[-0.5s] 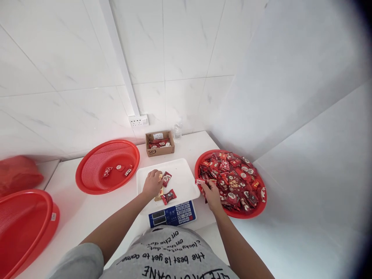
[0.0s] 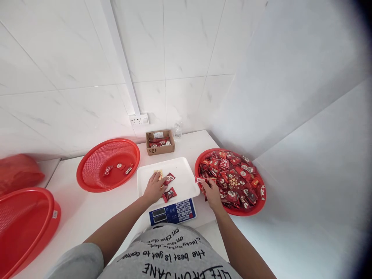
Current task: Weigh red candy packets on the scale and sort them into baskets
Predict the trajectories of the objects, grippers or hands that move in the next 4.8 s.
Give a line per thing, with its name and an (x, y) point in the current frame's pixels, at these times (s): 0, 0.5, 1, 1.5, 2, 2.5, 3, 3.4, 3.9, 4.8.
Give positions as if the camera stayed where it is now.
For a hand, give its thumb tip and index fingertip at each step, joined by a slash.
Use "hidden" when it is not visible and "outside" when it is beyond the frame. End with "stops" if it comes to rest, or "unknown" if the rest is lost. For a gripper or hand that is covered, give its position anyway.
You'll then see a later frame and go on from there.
red candy packet with dark center: (169, 195) (169, 195) (169, 195) (169, 195) (170, 189) (166, 183) (165, 184) (169, 183) stops
red candy packet with white label: (200, 181) (200, 180) (200, 181) (200, 181) (200, 181) (199, 180) (186, 179) (176, 177) stops
maroon candy packet: hidden hidden hidden hidden hidden hidden hidden hidden (198, 181) (179, 195)
left hand: (164, 186)/(167, 178) (165, 187)/(166, 175) (150, 187)/(153, 173) (164, 191)/(162, 177) (173, 190)/(173, 179) (167, 186)/(165, 176) (165, 191)/(162, 178) (161, 193)/(159, 180) (170, 191)/(166, 177) (176, 197)/(175, 203)

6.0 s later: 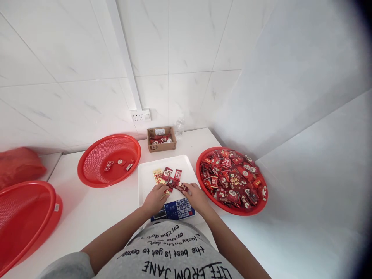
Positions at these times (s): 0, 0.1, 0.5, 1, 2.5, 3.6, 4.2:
maroon candy packet: (181, 188) (182, 188) (178, 187) (177, 186) (176, 186) (178, 183) (177, 182)
left hand: (168, 195)/(171, 191) (168, 194)/(171, 190) (168, 195)/(171, 191) (168, 193)/(170, 186) (168, 194)/(172, 186) (178, 187)/(177, 175) (177, 187)/(174, 175)
right hand: (184, 191)/(182, 184) (185, 191)/(182, 184) (183, 190)/(180, 184) (181, 190)/(177, 184) (182, 189)/(177, 183) (203, 184)/(200, 181) (203, 184)/(199, 182)

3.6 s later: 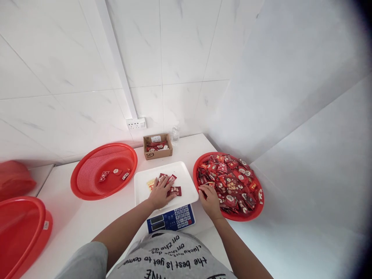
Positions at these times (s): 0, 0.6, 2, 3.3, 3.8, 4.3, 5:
yellow snack packet: (151, 184) (151, 185) (161, 202) stops
red plastic mesh basket: (104, 170) (104, 170) (104, 170) (104, 170) (92, 203) (73, 254) outside
red plastic mesh basket: (17, 236) (17, 236) (17, 236) (17, 236) (17, 236) (17, 236) (91, 185)
left hand: (176, 196)/(175, 183) (175, 196)/(172, 183) (162, 210)/(174, 188) (133, 182)/(130, 171) unknown

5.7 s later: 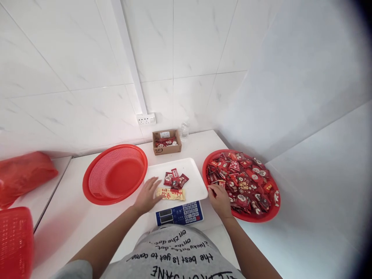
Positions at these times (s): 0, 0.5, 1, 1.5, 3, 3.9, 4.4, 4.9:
yellow snack packet: (171, 195) (168, 199) (145, 188) (123, 178) hidden (117, 181) (107, 201) (101, 201)
dark red candy packet with white logo: (169, 179) (169, 179) (169, 179) hidden hidden (127, 177) (115, 208) (106, 212)
red candy packet with white label: (175, 174) (175, 174) (175, 174) hidden hidden (113, 189) (105, 194) (96, 200)
maroon candy packet: (183, 181) (183, 181) (183, 181) (186, 183) (128, 169) (125, 188) (110, 201) (93, 217)
red plastic mesh basket: (115, 174) (115, 174) (115, 174) (115, 174) (115, 174) (114, 181) (97, 212) (86, 214)
left hand: (160, 194)/(160, 181) (164, 195)/(165, 188) (140, 177)/(137, 169) (188, 187)/(188, 180) (135, 167)/(127, 164) (110, 207)/(110, 205) (104, 209)/(101, 201) (119, 233)/(126, 214)
right hand: (210, 189)/(207, 187) (210, 189)/(206, 187) (210, 188)/(206, 186) (210, 188)/(206, 186) (210, 189)/(207, 187) (210, 188)/(208, 188) (210, 190)/(209, 186) (206, 223)/(205, 216)

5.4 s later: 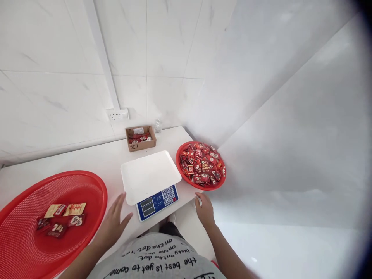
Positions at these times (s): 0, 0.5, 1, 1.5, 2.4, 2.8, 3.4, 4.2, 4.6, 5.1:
plain red candy packet: hidden hidden hidden (197, 168) (154, 181) (154, 179) (141, 181) (139, 178) (138, 177) hidden
red candy packet with white logo: hidden hidden hidden hidden hidden (185, 162) (159, 175) (156, 173) (159, 177) (159, 177)
left hand: (129, 211)/(123, 193) (176, 188)/(171, 173) (164, 189)/(160, 175) (163, 188)/(162, 181) (157, 179)/(155, 187) (160, 178)/(159, 182) (150, 179)/(149, 182) (149, 193)/(150, 182) (159, 184)/(157, 173) unknown
right hand: (196, 197)/(195, 193) (187, 173)/(183, 167) (183, 174)/(182, 172) (194, 166)/(193, 167) (179, 159)/(177, 160) (185, 158)/(182, 159) (163, 177)/(159, 174) (154, 190)/(152, 181) (179, 173)/(178, 167) (188, 162)/(186, 159)

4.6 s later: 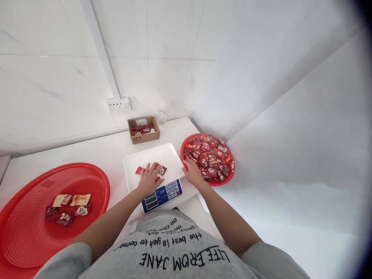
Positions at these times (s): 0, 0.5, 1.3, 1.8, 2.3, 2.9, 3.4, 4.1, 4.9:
plain red candy packet: (140, 170) hidden hidden hidden hidden (146, 169) (146, 168) (146, 165) hidden
red candy packet with white label: hidden (192, 155) (172, 156) (152, 166) (153, 166) (154, 167) (152, 164) stops
right hand: (183, 168)/(183, 161) (193, 156)/(191, 152) (174, 158)/(171, 153) (163, 175)/(158, 167) (166, 177)/(163, 170) (171, 180)/(166, 175) (174, 175)/(169, 172) (187, 167)/(185, 165) (187, 166)/(185, 165)

